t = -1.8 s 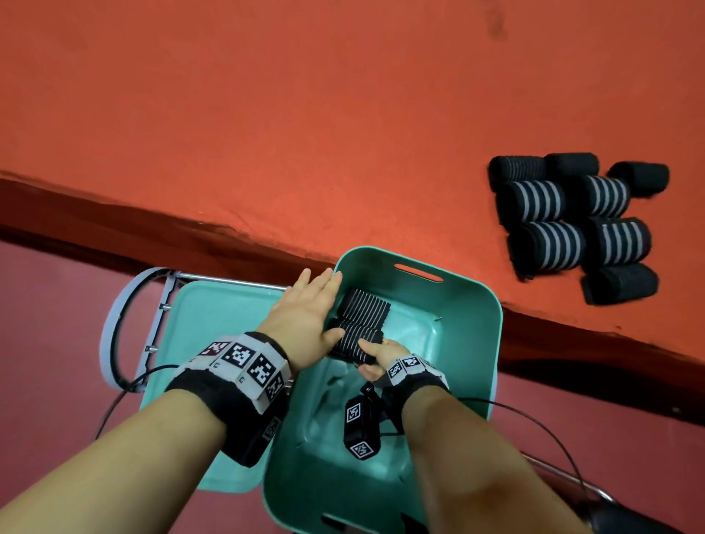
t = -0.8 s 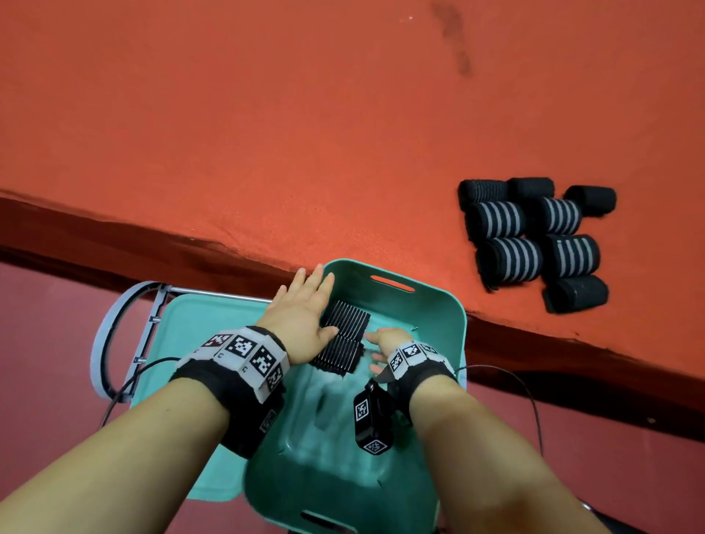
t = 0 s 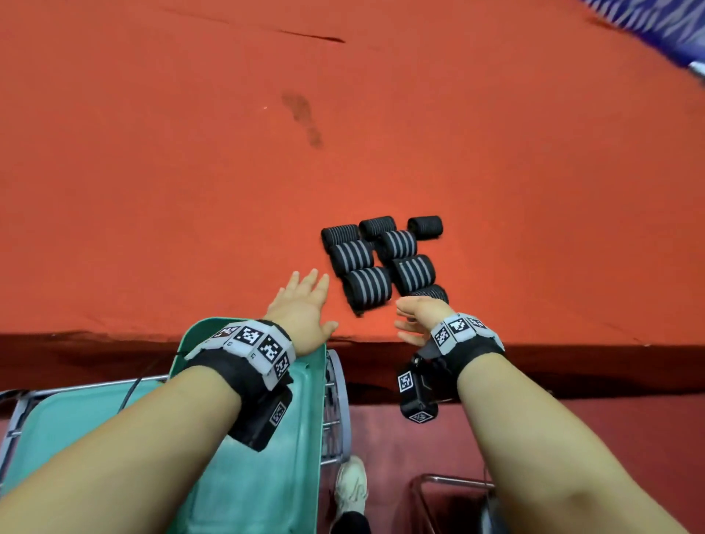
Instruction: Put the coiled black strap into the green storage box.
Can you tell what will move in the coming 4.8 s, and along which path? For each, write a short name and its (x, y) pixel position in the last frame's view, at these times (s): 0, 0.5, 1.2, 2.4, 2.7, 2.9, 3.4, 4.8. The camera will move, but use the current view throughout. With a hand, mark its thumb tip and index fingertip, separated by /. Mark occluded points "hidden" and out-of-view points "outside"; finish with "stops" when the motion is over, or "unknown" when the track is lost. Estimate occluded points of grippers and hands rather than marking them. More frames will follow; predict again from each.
thin-striped black strap roll: (431, 294) (431, 294) (423, 305) (257, 341) (227, 405) (214, 429) (224, 436) hidden
left hand: (337, 317)/(327, 268) (394, 289)/(380, 257) (395, 289)/(382, 261) (196, 396)/(185, 340) (188, 429)/(183, 364) (187, 447)/(188, 376) (187, 448)/(192, 379) (276, 356)/(266, 289)
right hand: (396, 304)/(395, 303) (428, 288)/(447, 287) (425, 306)/(433, 296) (271, 340)/(273, 341) (234, 408)/(243, 409) (223, 434)/(228, 433) (233, 446)/(236, 441) (329, 328)/(329, 324)

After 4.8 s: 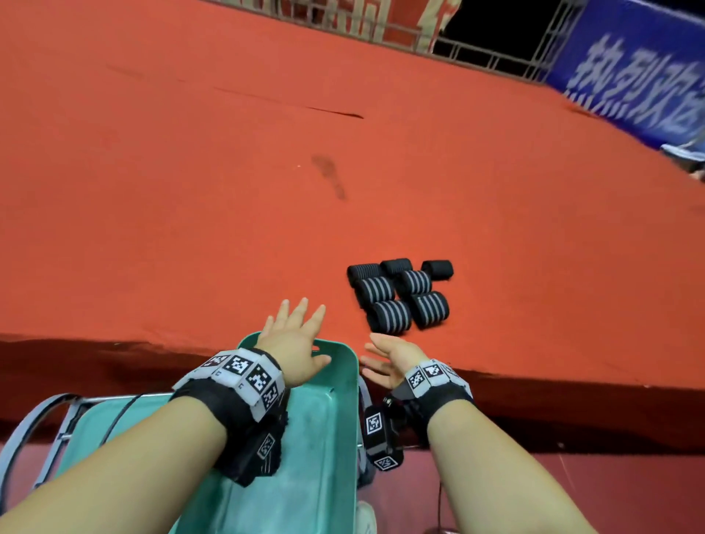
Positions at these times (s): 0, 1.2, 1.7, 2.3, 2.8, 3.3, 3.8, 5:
thin-striped black strap roll: (363, 272) (362, 274) (363, 255) (303, 329) (263, 475) (259, 486) (252, 485) (252, 485)
left hand: (331, 352)/(324, 299) (347, 287)/(328, 267) (330, 291)/(312, 272) (244, 394)/(230, 354) (218, 471)/(208, 419) (221, 460)/(211, 412) (232, 445)/(219, 395) (359, 337)/(353, 290)
right hand: (368, 338)/(367, 336) (363, 267)/(375, 272) (366, 252)/(367, 253) (310, 331)/(313, 328) (266, 469)/(276, 472) (268, 495)/(273, 478) (261, 476)/(264, 479) (414, 291)/(407, 299)

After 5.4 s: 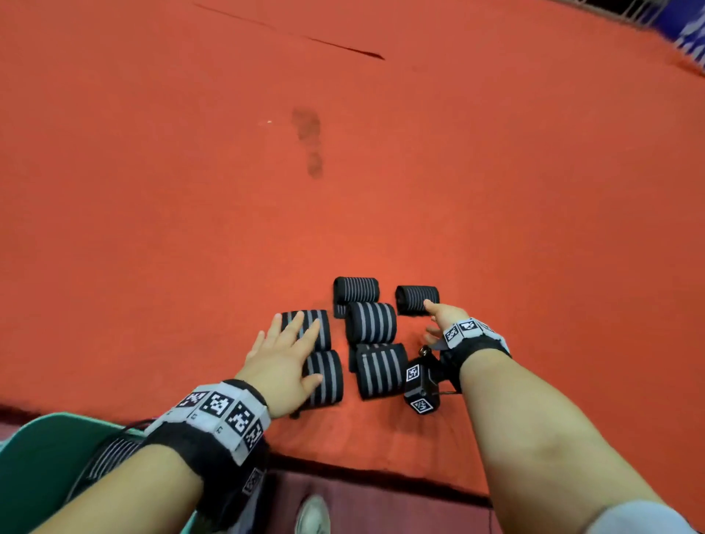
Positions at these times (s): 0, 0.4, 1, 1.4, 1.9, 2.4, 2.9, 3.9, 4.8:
thin-striped black strap roll: (416, 299) (418, 299) (420, 288) (247, 349) outside outside outside outside outside
left hand: (323, 367)/(318, 311) (348, 339)/(342, 300) (316, 344)/(311, 292) outside/(28, 433) outside outside outside outside (177, 458)/(171, 378)
right hand: (419, 302)/(422, 314) (420, 288)/(429, 303) (421, 284)/(426, 289) (257, 346)/(266, 347) outside outside outside outside (307, 391)/(330, 397)

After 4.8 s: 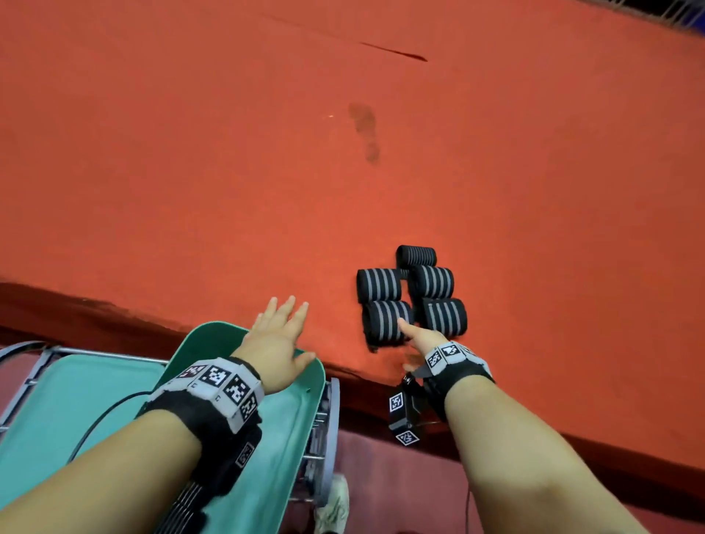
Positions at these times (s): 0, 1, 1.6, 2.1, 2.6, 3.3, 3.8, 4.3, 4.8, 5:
wide-striped black and grey strap roll: (387, 322) (390, 318) (293, 350) (236, 394) (254, 415) (279, 402) stops
left hand: (317, 346)/(306, 294) (335, 317)/(318, 286) (274, 373)/(272, 304) (210, 407)/(222, 363) (246, 419)/(251, 385) (275, 407)/(271, 375) (273, 397)/(267, 378) (262, 393)/(261, 380) (279, 312)/(278, 313) (317, 277)/(316, 271)
right hand: (393, 321)/(405, 333) (395, 309)/(394, 321) (300, 344)/(296, 343) (239, 385)/(245, 383) (294, 391)/(329, 355) (284, 382)/(320, 350) (284, 384)/(319, 350) (285, 385)/(320, 351) (364, 336)/(397, 318) (393, 307)/(417, 307)

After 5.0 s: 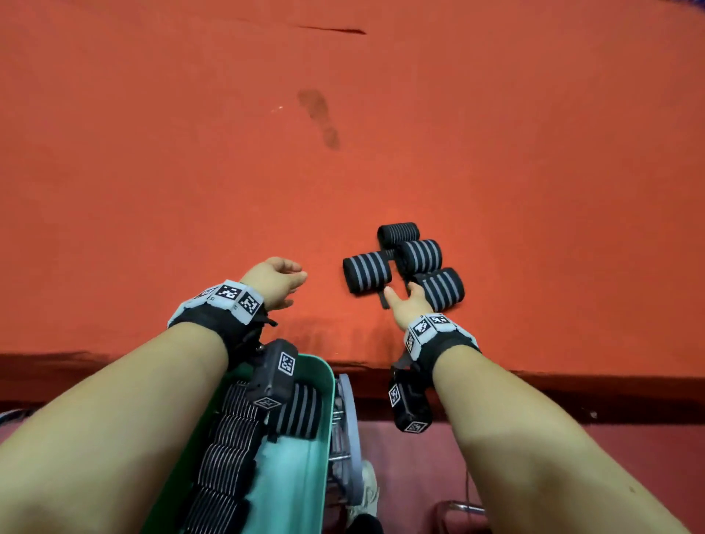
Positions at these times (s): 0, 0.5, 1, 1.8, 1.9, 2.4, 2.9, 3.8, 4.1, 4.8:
wide-striped black and grey strap roll: (367, 272) (363, 271) (357, 256) (253, 362) (240, 398) (270, 472) (295, 454) stops
left hand: (305, 274)/(302, 269) (323, 253)/(319, 255) (320, 246)/(307, 244) (239, 373)/(234, 341) (228, 406)/(222, 378) (261, 486)/(257, 443) (290, 465)/(271, 434) (261, 397)/(262, 403) (263, 355)/(260, 367) (404, 268)/(396, 272)
right hand: (387, 288)/(411, 283) (362, 256)/(386, 274) (357, 253)/(361, 260) (257, 341)/(266, 343) (274, 352)/(297, 337) (305, 409)/(333, 363) (294, 403)/(322, 360) (315, 399)/(348, 360) (343, 364)/(377, 327) (452, 283)/(472, 267)

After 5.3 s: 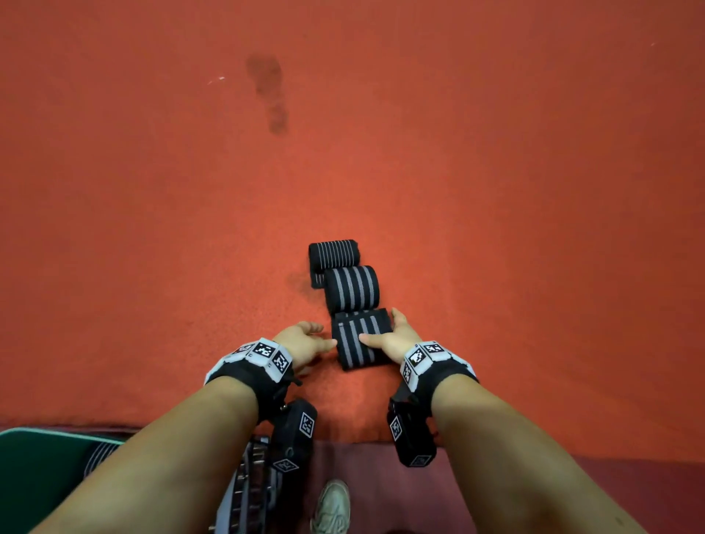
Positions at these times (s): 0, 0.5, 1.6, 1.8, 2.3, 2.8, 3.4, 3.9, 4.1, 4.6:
wide-striped black and grey strap roll: (363, 338) (343, 362) outside outside outside outside outside outside outside hidden
left hand: (335, 342)/(324, 328) (319, 364)/(316, 346) outside outside outside outside outside (45, 481)/(68, 475) (144, 400)/(154, 398) (275, 286)/(278, 287)
right hand: (350, 339)/(388, 310) (343, 360)/(375, 331) outside/(113, 481) outside/(160, 466) outside/(152, 469) outside/(142, 471) outside/(149, 475) (180, 456)/(243, 401) (284, 367)/(328, 338) (354, 276)/(382, 276)

